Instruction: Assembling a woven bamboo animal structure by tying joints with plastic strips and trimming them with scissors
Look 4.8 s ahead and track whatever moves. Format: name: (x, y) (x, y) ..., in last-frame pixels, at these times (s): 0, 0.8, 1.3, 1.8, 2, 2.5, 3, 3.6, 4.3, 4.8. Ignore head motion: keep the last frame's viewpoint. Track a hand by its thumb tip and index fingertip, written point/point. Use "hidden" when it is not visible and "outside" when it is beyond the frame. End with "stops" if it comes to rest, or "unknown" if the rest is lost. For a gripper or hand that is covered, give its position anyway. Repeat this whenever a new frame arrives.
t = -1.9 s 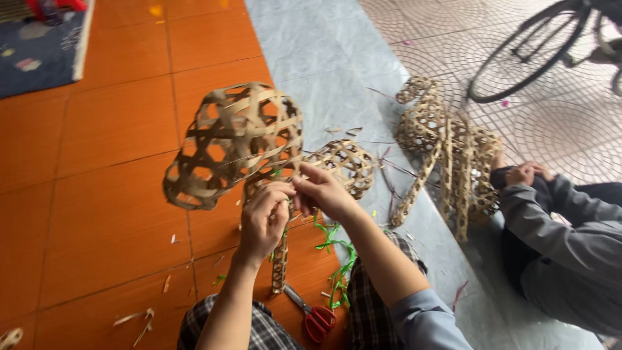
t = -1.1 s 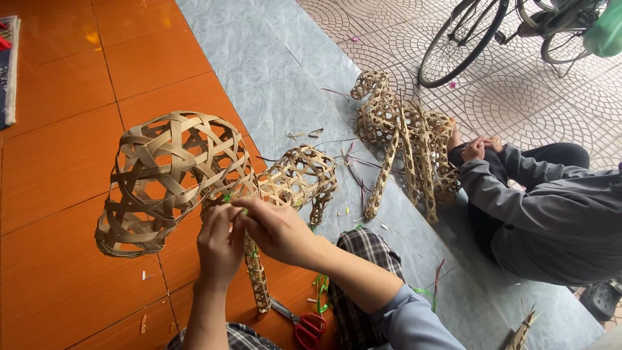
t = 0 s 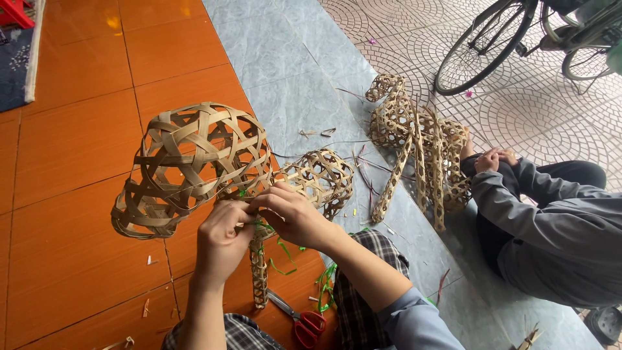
green plastic strip: (264, 229) (257, 227) (269, 246) (275, 250) (276, 246) (267, 238) (267, 245) (258, 229) (281, 255) (285, 267)
left hand: (254, 216)/(253, 222) (240, 215)/(245, 211) (259, 216)/(262, 224) (251, 211)/(253, 221) (250, 206)/(255, 215) (254, 212)/(261, 213) (254, 218)/(260, 217) (253, 208)/(257, 204) (252, 212)/(250, 204) (248, 218)/(247, 216)
right hand: (258, 211)/(252, 211) (259, 209)/(264, 214) (270, 198)/(272, 204) (258, 209)/(258, 213) (259, 203)/(256, 207) (257, 224)/(259, 226) (270, 210)/(260, 201) (264, 214)/(261, 212) (264, 216)/(252, 213) (256, 213)/(249, 214)

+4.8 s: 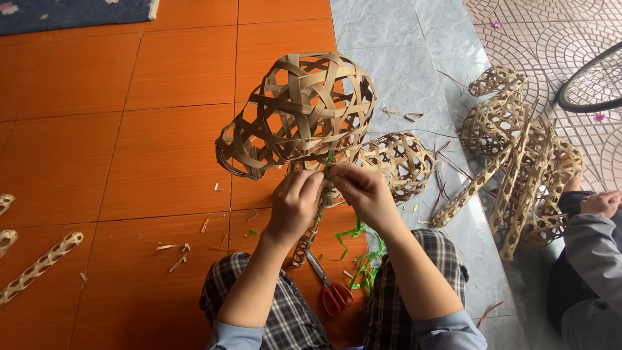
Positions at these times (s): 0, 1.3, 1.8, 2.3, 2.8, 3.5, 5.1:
woven bamboo animal frame: (324, 146) (327, 154) (332, 149) (332, 149) (328, 135) (336, 141) (337, 136)
red-handled scissors: (328, 287) (327, 289) (328, 285) (409, 263) (369, 197) (360, 203) (324, 287)
green plastic strip: (345, 236) (337, 221) (339, 217) (333, 220) (331, 218) (333, 225) (366, 239)
left hand: (322, 178)/(324, 176) (331, 185)/(331, 188) (333, 183)/(334, 185) (327, 186)/(326, 188) (327, 185)/(326, 191) (334, 189)/(337, 197) (304, 172)/(302, 163)
right hand: (333, 176)/(327, 174) (336, 293)/(336, 292) (328, 302)/(332, 279) (395, 278)/(396, 272) (373, 199)/(350, 186) (362, 208)/(351, 222) (327, 229)/(325, 227)

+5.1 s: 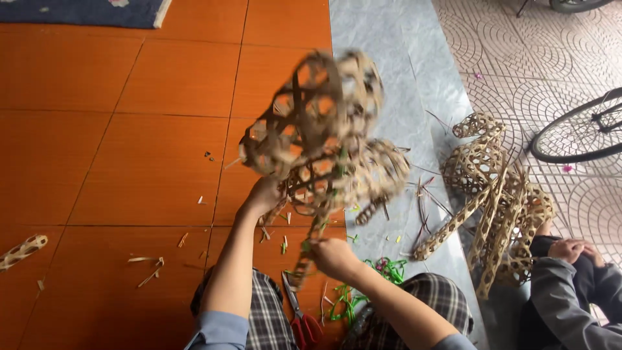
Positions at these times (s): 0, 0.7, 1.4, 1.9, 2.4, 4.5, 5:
woven bamboo animal frame: (326, 160) (333, 144) (332, 152) (332, 169) (332, 174) (330, 181) (320, 169)
left hand: (290, 193)/(289, 184) (298, 204)/(292, 191) (299, 203)/(294, 192) (289, 210)/(283, 187) (297, 210)/(291, 192) (289, 203)/(283, 181) (291, 199)/(287, 181)
right hand: (307, 252)/(306, 249) (340, 217)/(341, 210) (338, 213)/(332, 210) (350, 233)/(352, 232) (345, 232)/(356, 234) unknown

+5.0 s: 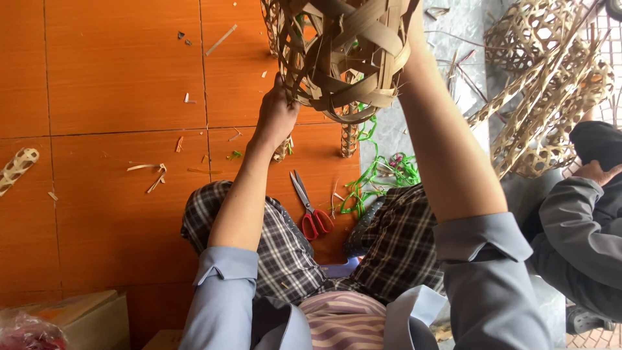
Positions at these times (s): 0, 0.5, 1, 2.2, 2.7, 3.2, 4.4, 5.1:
woven bamboo animal frame: (330, 53) (339, 51) (323, 6) (298, 8) (295, 8) (296, 11) (313, 24) (313, 29)
green plastic strip: (369, 160) (369, 160) (369, 160) (374, 152) (361, 160) (334, 92) (368, 151) (370, 154)
left hand: (293, 98)/(285, 74) (312, 95)/(300, 77) (315, 112)/(303, 96) (310, 78)/(304, 61) (320, 57)/(321, 63) (319, 63)/(317, 51) (314, 75)/(318, 100) (317, 84)/(320, 106)

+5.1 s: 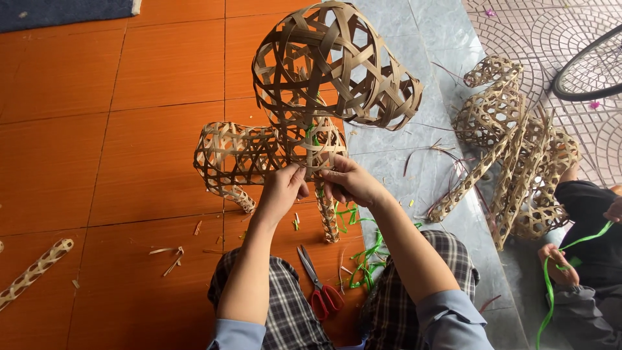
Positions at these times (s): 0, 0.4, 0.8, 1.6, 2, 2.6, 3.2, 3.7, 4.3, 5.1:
green plastic strip: (345, 214) (344, 209) (310, 167) (316, 217) (327, 205) (316, 205) (321, 211) (326, 209) (321, 207) (358, 174)
left hand: (304, 167)/(308, 183) (299, 175)/(303, 178) (301, 186)/(305, 191) (327, 180)/(327, 177) (324, 172)/(324, 180) (320, 171)/(323, 171) (332, 172)/(332, 181) (325, 170)/(327, 177) (321, 168)/(328, 168) (319, 166)/(322, 162)
right hand: (322, 170)/(324, 169) (323, 176)/(328, 171) (325, 167)/(328, 162) (325, 176)/(313, 170) (322, 179)/(322, 176) (329, 170)/(330, 172) (348, 159)/(347, 164) (335, 164)/(332, 165) (328, 187)/(329, 191) (332, 170)/(324, 169)

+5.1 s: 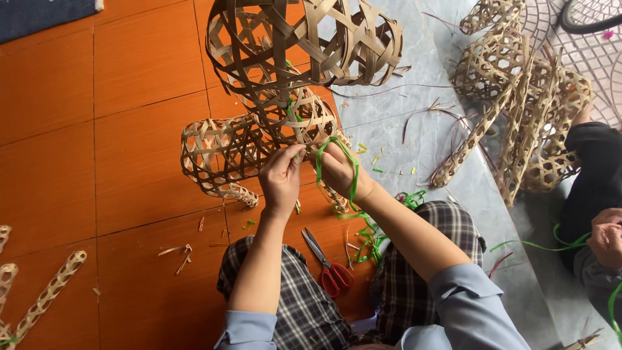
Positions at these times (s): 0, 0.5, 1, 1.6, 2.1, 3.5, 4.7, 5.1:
woven bamboo animal frame: (282, 117) (283, 117) (283, 114) (279, 117) (280, 118) (272, 106) stops
red-handled scissors: (328, 268) (328, 268) (328, 268) (328, 268) (328, 268) (372, 209) (357, 224) (339, 265)
green plastic strip: (345, 156) (340, 156) (346, 155) (353, 152) (318, 205) (345, 177) (312, 185) (274, 199)
left hand: (303, 153)/(305, 148) (303, 155)/(300, 147) (304, 154)/(301, 151) (300, 157)/(303, 164) (306, 154)/(304, 158) (283, 156)/(288, 165) (261, 159)/(268, 166) (271, 167)/(282, 177)
right hand: (316, 156)/(308, 156) (311, 156)/(308, 158) (307, 149)/(304, 155) (322, 137)/(328, 127) (300, 235)/(296, 234) (368, 223)/(373, 224) (351, 239)/(359, 238) (351, 235)/(351, 235)

